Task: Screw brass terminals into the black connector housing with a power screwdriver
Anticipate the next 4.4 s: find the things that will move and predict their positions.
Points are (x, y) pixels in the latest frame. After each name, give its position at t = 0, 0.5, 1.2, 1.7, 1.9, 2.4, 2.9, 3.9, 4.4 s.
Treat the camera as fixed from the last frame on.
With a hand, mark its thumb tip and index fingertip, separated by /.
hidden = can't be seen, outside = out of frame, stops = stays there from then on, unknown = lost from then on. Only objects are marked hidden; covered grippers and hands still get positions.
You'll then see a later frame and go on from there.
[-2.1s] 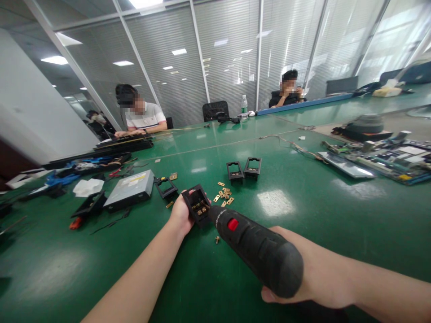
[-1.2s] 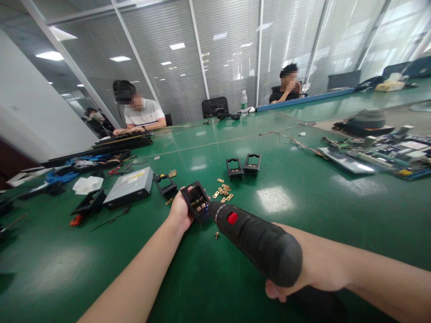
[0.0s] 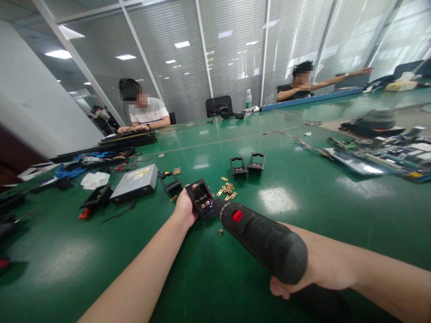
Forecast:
left hand: (197, 186)/(205, 186) (197, 186)/(206, 185) (185, 177)/(196, 182) (195, 179)/(199, 182) stops
right hand: (282, 314)/(282, 295) (279, 311)/(284, 294) (280, 307)/(278, 293) (281, 303)/(280, 291) (283, 308)/(281, 290) (280, 308)/(282, 292) (283, 304)/(282, 293) (282, 310)/(282, 291) (286, 313)/(285, 291)

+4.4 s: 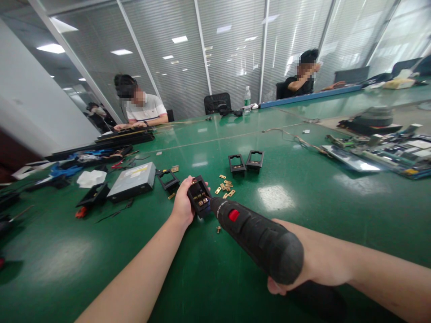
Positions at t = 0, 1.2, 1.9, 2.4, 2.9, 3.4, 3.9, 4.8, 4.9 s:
right hand: (283, 308)/(282, 287) (280, 305)/(271, 270) (283, 311)/(268, 271) (281, 302)/(250, 249) (277, 303)/(245, 248) (275, 305)/(259, 259) stops

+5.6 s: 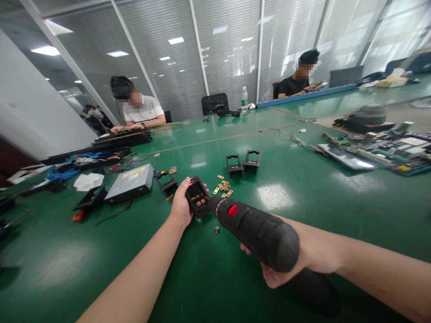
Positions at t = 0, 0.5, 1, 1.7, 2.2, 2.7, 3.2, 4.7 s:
black power screwdriver: (254, 231) (253, 233) (253, 234) (253, 232) (254, 232) (255, 228) (253, 222) (254, 214)
right hand: (276, 299)/(249, 251) (275, 301)/(251, 255) (273, 308)/(249, 256) (275, 302)/(246, 253) (273, 300)/(248, 254) (275, 301)/(242, 247) (260, 269)/(243, 199) (283, 241)/(261, 232)

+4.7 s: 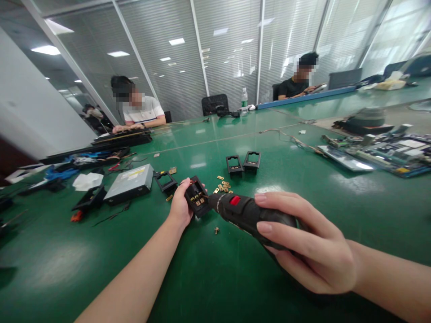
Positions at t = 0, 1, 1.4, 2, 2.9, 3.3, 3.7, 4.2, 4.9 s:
right hand: (282, 243)/(261, 234) (283, 240)/(261, 229) (287, 247)/(262, 233) (273, 248)/(255, 178) (269, 247)/(237, 201) (256, 244)/(240, 203) stops

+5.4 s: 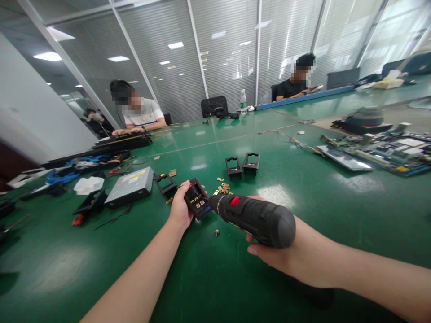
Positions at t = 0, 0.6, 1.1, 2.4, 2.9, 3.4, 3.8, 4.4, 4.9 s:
right hand: (255, 248)/(241, 204) (254, 246)/(241, 204) (254, 246)/(242, 204) (254, 263)/(239, 204) (259, 265)/(233, 215) (252, 262)/(234, 198) (263, 250)/(239, 226) (264, 251)/(238, 225) (264, 255)/(232, 209)

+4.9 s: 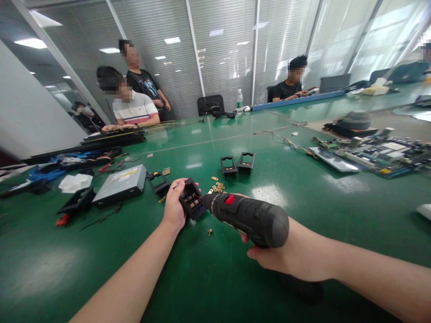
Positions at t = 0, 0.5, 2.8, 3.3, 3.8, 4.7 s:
black power screwdriver: (246, 215) (245, 217) (246, 223) (247, 223) (241, 227) (244, 221)
left hand: (185, 182)/(187, 181) (171, 179)/(186, 180) (181, 183)/(190, 186) (175, 179)/(188, 185) (179, 184)/(187, 186) (184, 187)/(189, 190)
right hand: (256, 254)/(225, 209) (256, 253)/(225, 196) (255, 262)/(228, 199) (255, 261)/(229, 197) (253, 272)/(226, 201) (234, 247)/(230, 203)

